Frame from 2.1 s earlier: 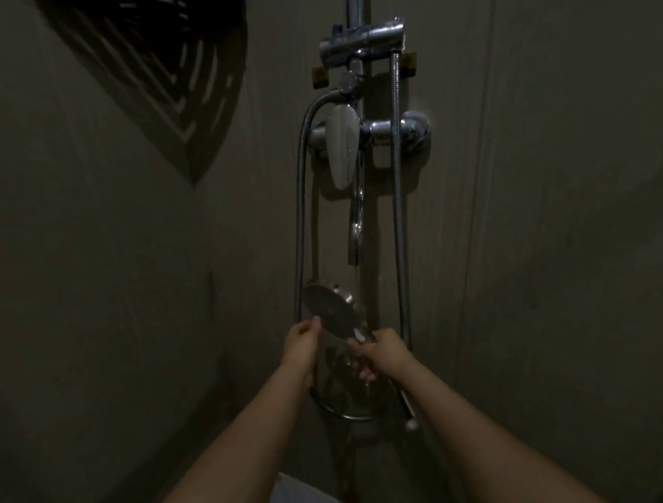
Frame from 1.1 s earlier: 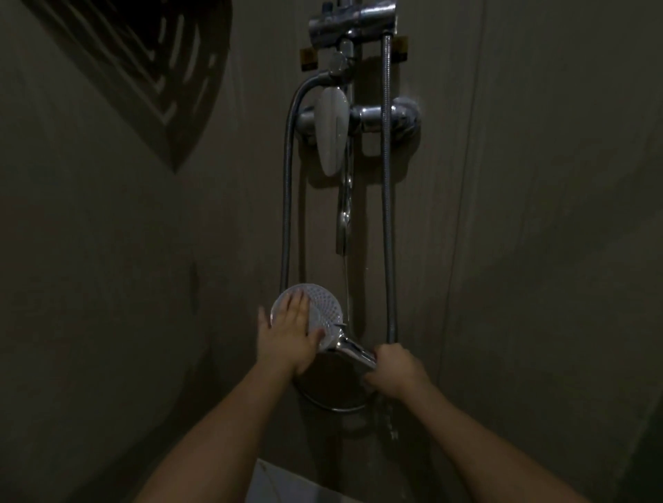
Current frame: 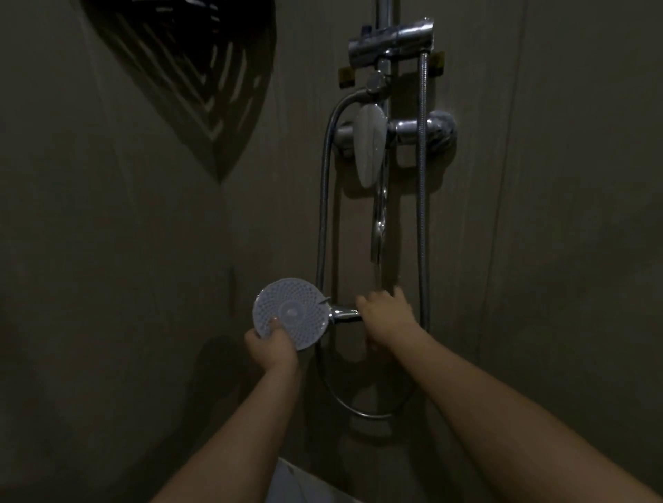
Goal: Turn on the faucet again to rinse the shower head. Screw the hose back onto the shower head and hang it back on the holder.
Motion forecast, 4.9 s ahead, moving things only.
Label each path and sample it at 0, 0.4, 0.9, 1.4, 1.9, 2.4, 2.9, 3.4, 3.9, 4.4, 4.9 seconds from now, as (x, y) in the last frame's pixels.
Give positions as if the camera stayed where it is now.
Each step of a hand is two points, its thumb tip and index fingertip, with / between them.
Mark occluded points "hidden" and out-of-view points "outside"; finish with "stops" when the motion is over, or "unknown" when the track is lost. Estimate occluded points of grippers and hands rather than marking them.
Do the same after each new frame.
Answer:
chrome handheld shower head: (306, 314) (352, 312) (390, 305) (309, 286) (273, 276) (278, 207) outside outside outside outside outside
left hand: (274, 321)/(265, 324) (313, 321)/(316, 314) (381, 316)/(385, 313) (348, 303)/(357, 297) (314, 295)/(323, 291) (303, 247)/(319, 242) outside outside outside outside outside
right hand: (368, 332)/(363, 299) (376, 330)/(405, 320) (426, 309)/(437, 317) (356, 190)/(357, 214) (322, 233)/(330, 241) (296, 286)/(304, 288) (260, 21)/(286, 27) outside outside outside outside

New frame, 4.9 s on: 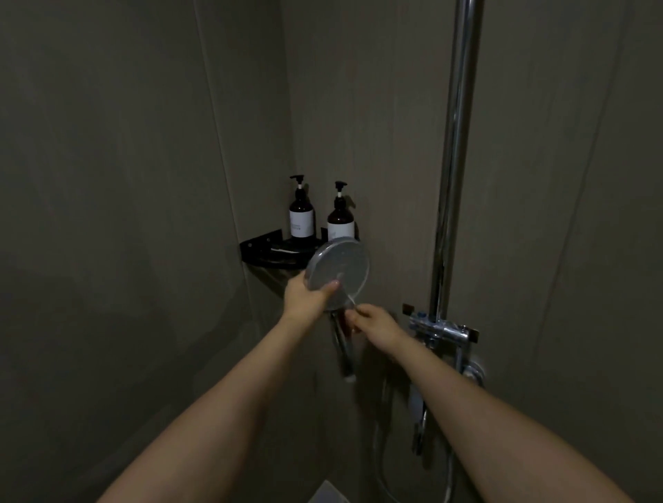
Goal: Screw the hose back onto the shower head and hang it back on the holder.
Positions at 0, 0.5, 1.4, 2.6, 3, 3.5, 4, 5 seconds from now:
chrome handheld shower head: (339, 287) (337, 284) (358, 293) (319, 274) (305, 263) (253, 261) stops
flexible metal shower hose: (452, 465) (452, 465) (452, 456) (453, 432) (428, 424) (409, 419) (423, 412) (399, 411)
left hand: (335, 282)/(327, 269) (334, 277)/(326, 264) (354, 283)/(343, 275) (312, 259)/(299, 260) (297, 251)/(285, 254) (299, 276)/(291, 266) stops
right hand: (346, 311)/(342, 320) (394, 332)/(398, 341) (456, 356)/(451, 350) (420, 298)/(418, 297) (369, 333)/(368, 327) (360, 316)/(365, 316) (362, 312)/(355, 308) (347, 316)/(351, 311)

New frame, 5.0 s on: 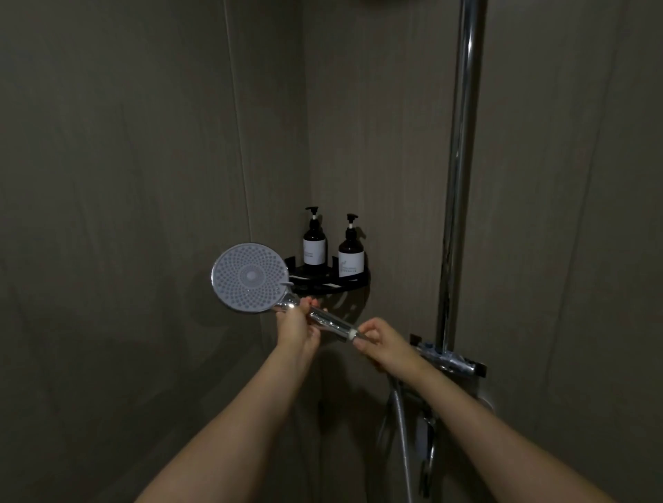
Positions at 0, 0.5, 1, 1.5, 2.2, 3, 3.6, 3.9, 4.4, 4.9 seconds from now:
flexible metal shower hose: (405, 446) (415, 449) (402, 450) (412, 450) (401, 451) (404, 457) stops
right hand: (353, 341)/(357, 336) (352, 341)/(355, 346) (348, 352)/(360, 331) (357, 337)/(357, 351) (350, 352)/(358, 337) (345, 351)/(350, 341) (351, 349)/(357, 348) (348, 353)/(356, 341) (351, 348)/(355, 349) (351, 348)/(352, 347)

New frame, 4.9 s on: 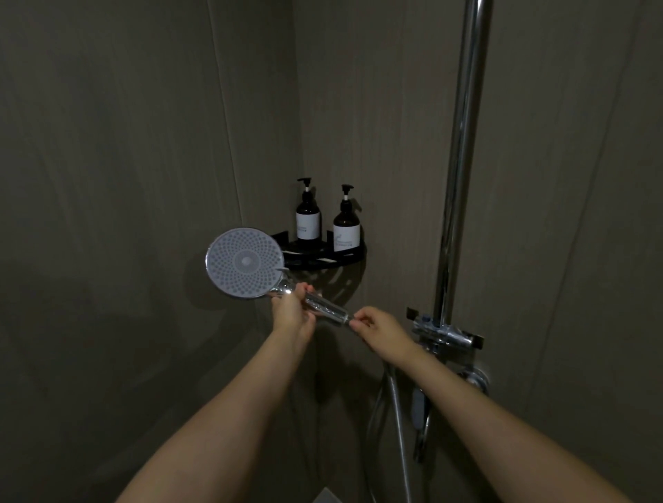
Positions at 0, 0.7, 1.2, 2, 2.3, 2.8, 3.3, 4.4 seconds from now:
chrome handheld shower head: (260, 272) (262, 273) (269, 273) (293, 260) (280, 276) (274, 273) (299, 257) (334, 319)
flexible metal shower hose: (401, 430) (404, 440) (401, 441) (413, 445) (423, 463) (409, 459) (388, 460) (405, 483)
left hand: (304, 288)/(295, 280) (307, 290)/(300, 280) (312, 291)/(303, 281) (330, 286)/(327, 279) (330, 272)/(329, 280) (319, 276)/(322, 282) (343, 274)/(335, 283) (353, 337)/(351, 336)
right hand: (348, 324)/(349, 323) (347, 330)/(351, 323) (353, 318)/(352, 333) (344, 350)/(358, 354) (364, 333)/(368, 332) (357, 328)/(362, 328) (330, 361)/(342, 359) (419, 355)/(425, 375)

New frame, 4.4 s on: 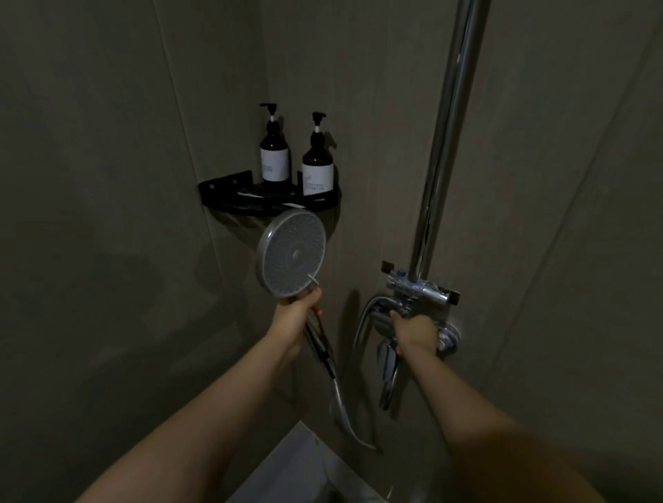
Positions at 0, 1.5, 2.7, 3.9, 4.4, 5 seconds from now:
chrome handheld shower head: (297, 273) (293, 281) (270, 291) (243, 300) (223, 307) (222, 308)
flexible metal shower hose: (365, 444) (374, 458) (347, 477) (325, 496) outside (301, 500)
left hand: (319, 293)/(316, 292) (309, 309)/(311, 300) (277, 328)/(279, 319) (252, 340)/(252, 332) (231, 347)/(233, 336) (229, 348)/(230, 338)
right hand: (391, 311)/(396, 330) (407, 330)/(403, 333) (383, 345)/(386, 365) (385, 344)/(393, 368) (340, 316)/(323, 325) (319, 282)/(312, 284)

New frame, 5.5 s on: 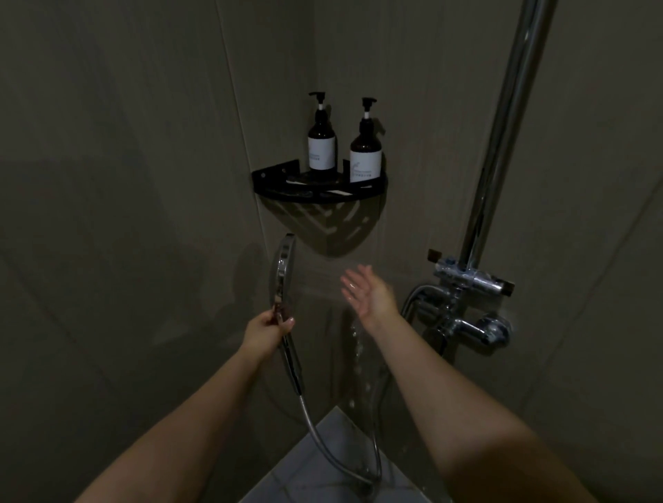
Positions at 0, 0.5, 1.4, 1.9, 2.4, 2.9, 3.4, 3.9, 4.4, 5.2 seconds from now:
chrome handheld shower head: (281, 287) (287, 289) (289, 283) (300, 281) (383, 278) (516, 235) (548, 216) (551, 206) (557, 214) (553, 184)
flexible metal shower hose: (367, 480) (367, 483) (378, 476) (357, 465) (382, 431) (486, 394) (500, 335) (504, 315) (500, 316) (484, 336)
left hand: (291, 323)/(290, 316) (296, 328)/(294, 320) (300, 317)/(297, 312) (297, 310)/(299, 305) (390, 309)/(405, 290) (509, 275)/(508, 263) (540, 243)/(540, 234) (538, 234)/(543, 224) (541, 246)/(551, 233) (539, 216)/(544, 206)
right hand: (369, 265)/(356, 269) (378, 271)/(357, 273) (407, 359)/(411, 356) (407, 350)/(412, 358) (382, 290)/(381, 275) (510, 245)/(518, 226) (521, 311)/(517, 286) (518, 298)/(514, 272) (514, 294)/(512, 275) (504, 289)/(505, 275)

